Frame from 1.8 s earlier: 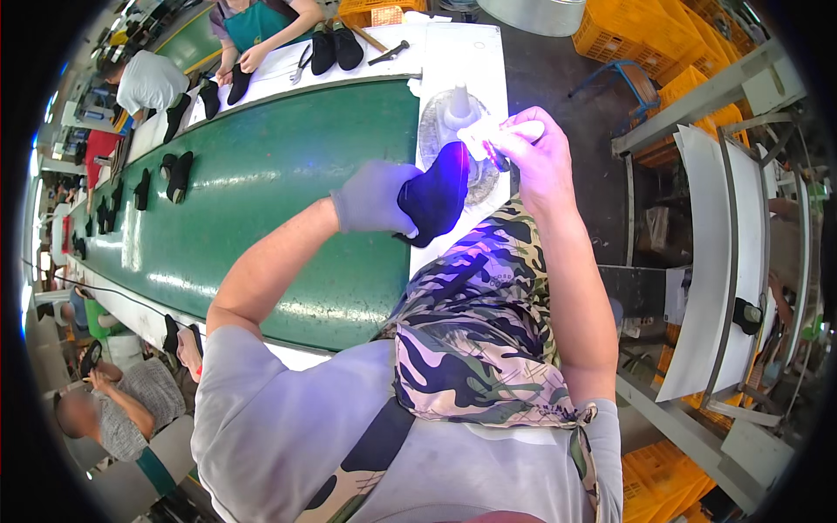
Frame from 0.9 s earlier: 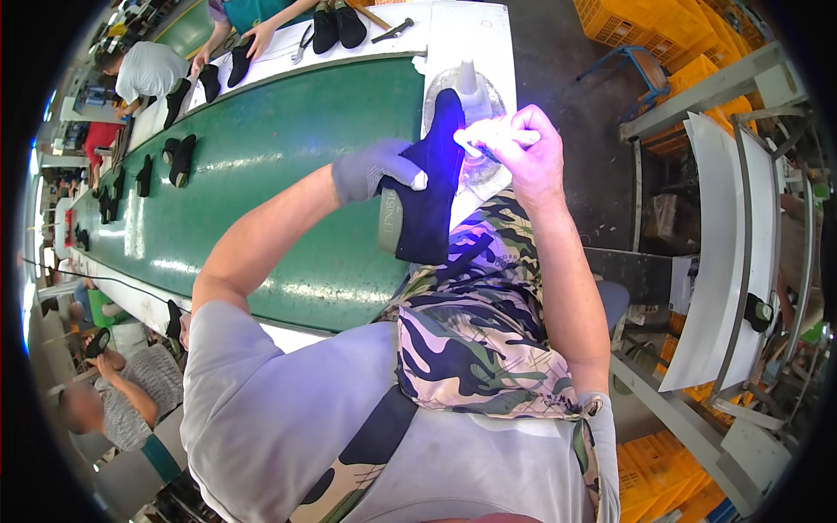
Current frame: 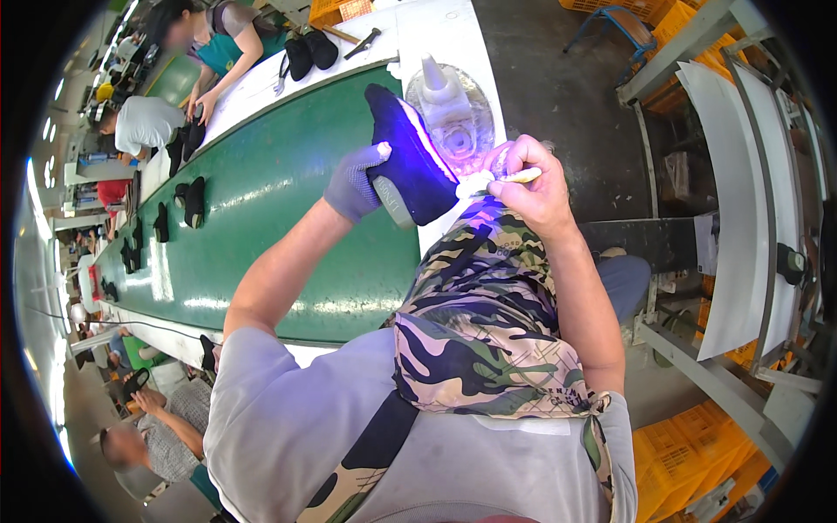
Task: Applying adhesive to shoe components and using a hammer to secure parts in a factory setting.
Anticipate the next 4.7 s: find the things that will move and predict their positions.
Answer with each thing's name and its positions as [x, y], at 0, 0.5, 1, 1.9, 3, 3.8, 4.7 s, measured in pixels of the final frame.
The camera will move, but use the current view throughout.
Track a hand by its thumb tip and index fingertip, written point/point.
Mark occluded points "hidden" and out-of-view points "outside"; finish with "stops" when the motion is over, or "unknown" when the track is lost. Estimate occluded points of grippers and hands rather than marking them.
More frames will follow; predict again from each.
black shoe on a green last: [409, 157] [437, 138] [642, 115] [812, 250] hidden hidden hidden
small adhesive brush with metal clip: [497, 182] [531, 170] [627, 215] [633, 235] [647, 252] [641, 243] [655, 254]
left hand: [389, 147]/[415, 144] [406, 135]/[423, 119] [618, 121]/[621, 90] [807, 225]/[807, 194] [528, 189]/[525, 193] [520, 197]/[518, 196] [554, 238]/[556, 223]
right hand: [494, 189]/[514, 179] [528, 171]/[540, 168] [631, 218]/[633, 221] [633, 235]/[633, 240] [653, 254]/[653, 251] [646, 247]/[646, 244] [663, 256]/[660, 249]

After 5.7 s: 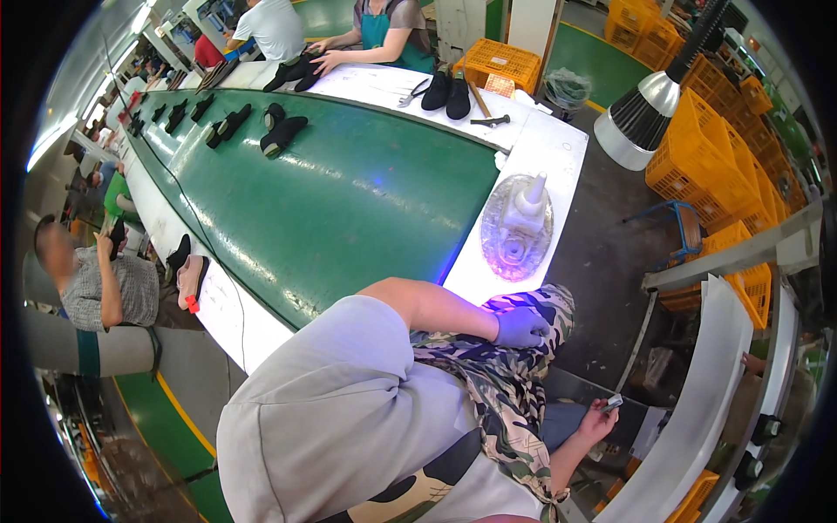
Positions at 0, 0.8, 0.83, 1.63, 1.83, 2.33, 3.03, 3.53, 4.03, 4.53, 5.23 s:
left hand: [541, 341]/[546, 333] [538, 338]/[542, 331] [538, 339]/[542, 332] [533, 337]/[535, 326] [532, 336]/[535, 325] [531, 336]/[534, 326] [532, 327]/[535, 319] [475, 299]/[470, 301] [470, 296]/[466, 296] [472, 284]/[471, 284] [462, 283]/[463, 284]

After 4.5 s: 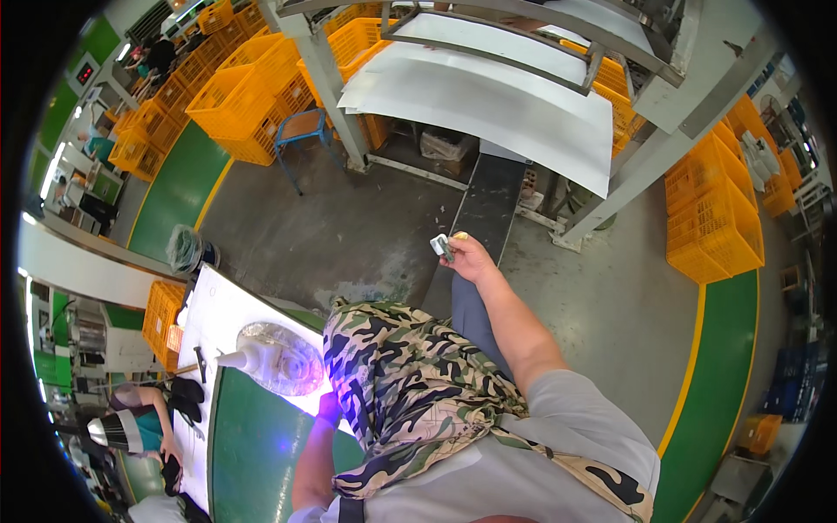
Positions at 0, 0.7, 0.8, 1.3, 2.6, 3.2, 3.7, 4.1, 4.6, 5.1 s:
left hand: [343, 389]/[345, 388] [343, 399]/[346, 396] [342, 401]/[345, 397] [349, 396]/[349, 392] [365, 381]/[365, 377] [373, 385]/[372, 381] [351, 381]/[353, 385] [350, 379]/[355, 384] stops
right hand: [451, 240]/[453, 239] [450, 240]/[452, 238] [447, 240]/[450, 238] [450, 240]/[451, 239] [450, 239]/[448, 237] [446, 241]/[443, 239] [463, 228]/[457, 228] stops

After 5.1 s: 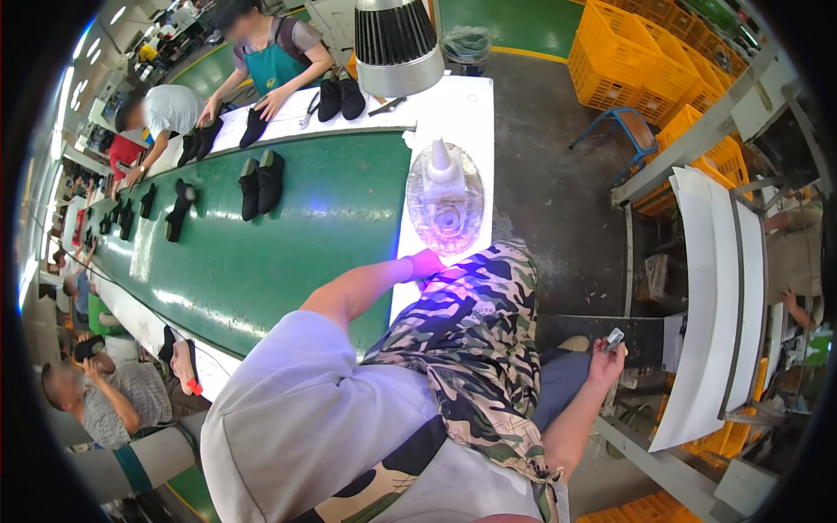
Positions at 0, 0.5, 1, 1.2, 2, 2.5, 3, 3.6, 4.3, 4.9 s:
left hand: [449, 271]/[442, 279] [436, 276]/[434, 275] [438, 272]/[434, 273] [438, 269]/[433, 272] [441, 266]/[436, 275] [409, 259]/[407, 264] [420, 280]/[416, 287] stops

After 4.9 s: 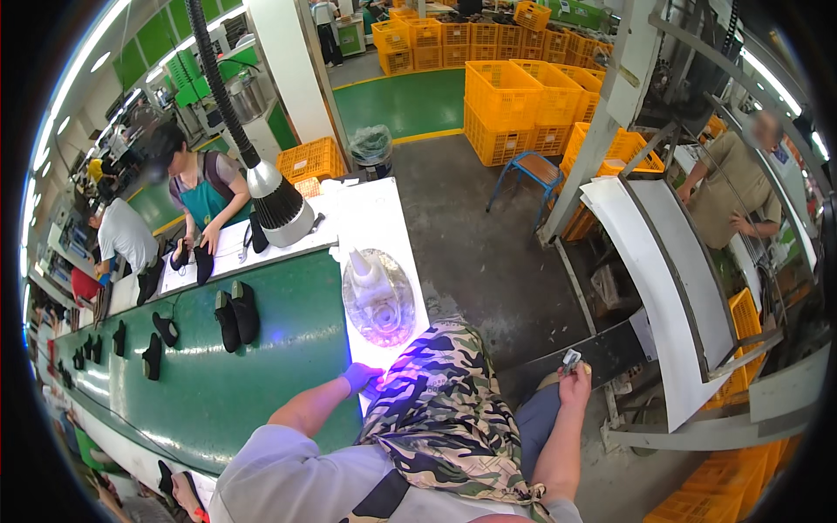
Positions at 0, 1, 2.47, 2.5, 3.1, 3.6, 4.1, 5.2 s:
small adhesive brush with metal clip: [573, 361] [574, 360] [576, 355] [575, 356] [540, 321] [431, 300] [423, 309] [392, 317]
black lace-up shoe on a green last: [245, 312] [245, 312] [245, 312] [245, 312] [237, 304] [243, 304] [238, 303] [281, 357]
black lace-up shoe on a green last: [228, 322] [228, 322] [228, 322] [228, 322] [223, 317] [230, 315] [234, 321] [271, 379]
left hand: [382, 371]/[381, 378] [383, 370]/[382, 379] [375, 368]/[378, 375] [369, 369]/[372, 375] [267, 315]/[246, 312] [278, 318]/[258, 317] [266, 298]/[243, 292] [295, 419]/[303, 412]
right hand: [581, 362]/[581, 361] [585, 361]/[582, 357] [588, 352]/[583, 352] [587, 351]/[582, 351] [551, 313]/[547, 314] [432, 302]/[436, 297] [422, 310]/[427, 305] [394, 316]/[395, 313]

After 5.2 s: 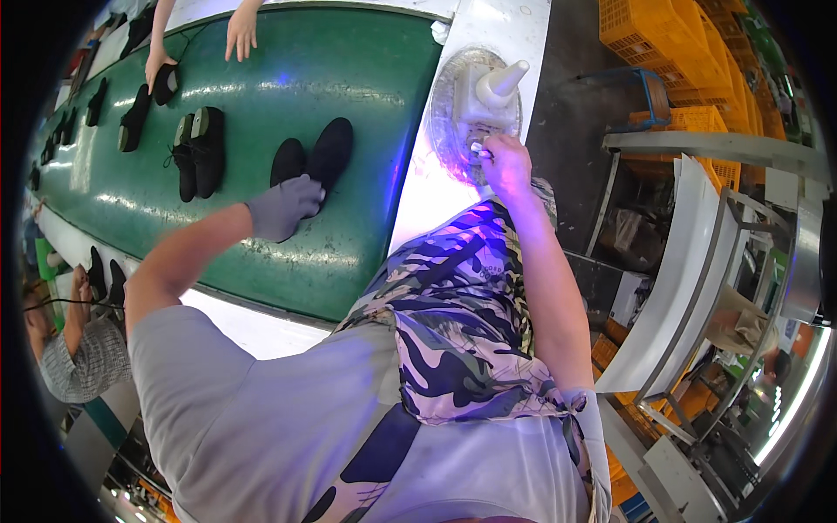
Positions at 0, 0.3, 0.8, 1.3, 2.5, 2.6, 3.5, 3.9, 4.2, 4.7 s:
small adhesive brush with metal clip: [484, 152] [489, 149] [513, 162] [559, 158] [602, 195] [611, 188] [584, 192] [555, 224] [560, 244] [595, 264]
black lace-up shoe on a green last: [326, 160] [334, 159] [354, 159] [454, 196] [535, 212] [537, 211] [532, 241] [537, 222] [545, 228] [582, 216]
black lace-up shoe on a green last: [288, 177] [309, 194] stops
left hand: [296, 225]/[309, 216] [336, 186]/[318, 156] [341, 167]/[352, 148] [450, 158]/[470, 148] [484, 195]/[514, 157] [476, 210]/[507, 167] [492, 217]/[503, 197] [503, 182]/[504, 173] [507, 178]/[511, 175] [537, 156]/[541, 151]
right hand: [487, 153]/[491, 151] [492, 154]/[492, 150] [517, 157]/[524, 159] [554, 156]/[567, 157] [601, 196]/[613, 190] [609, 189]/[621, 184] [583, 192]/[598, 198] [554, 225]/[568, 223] [558, 249]/[574, 248] [593, 266]/[601, 269]

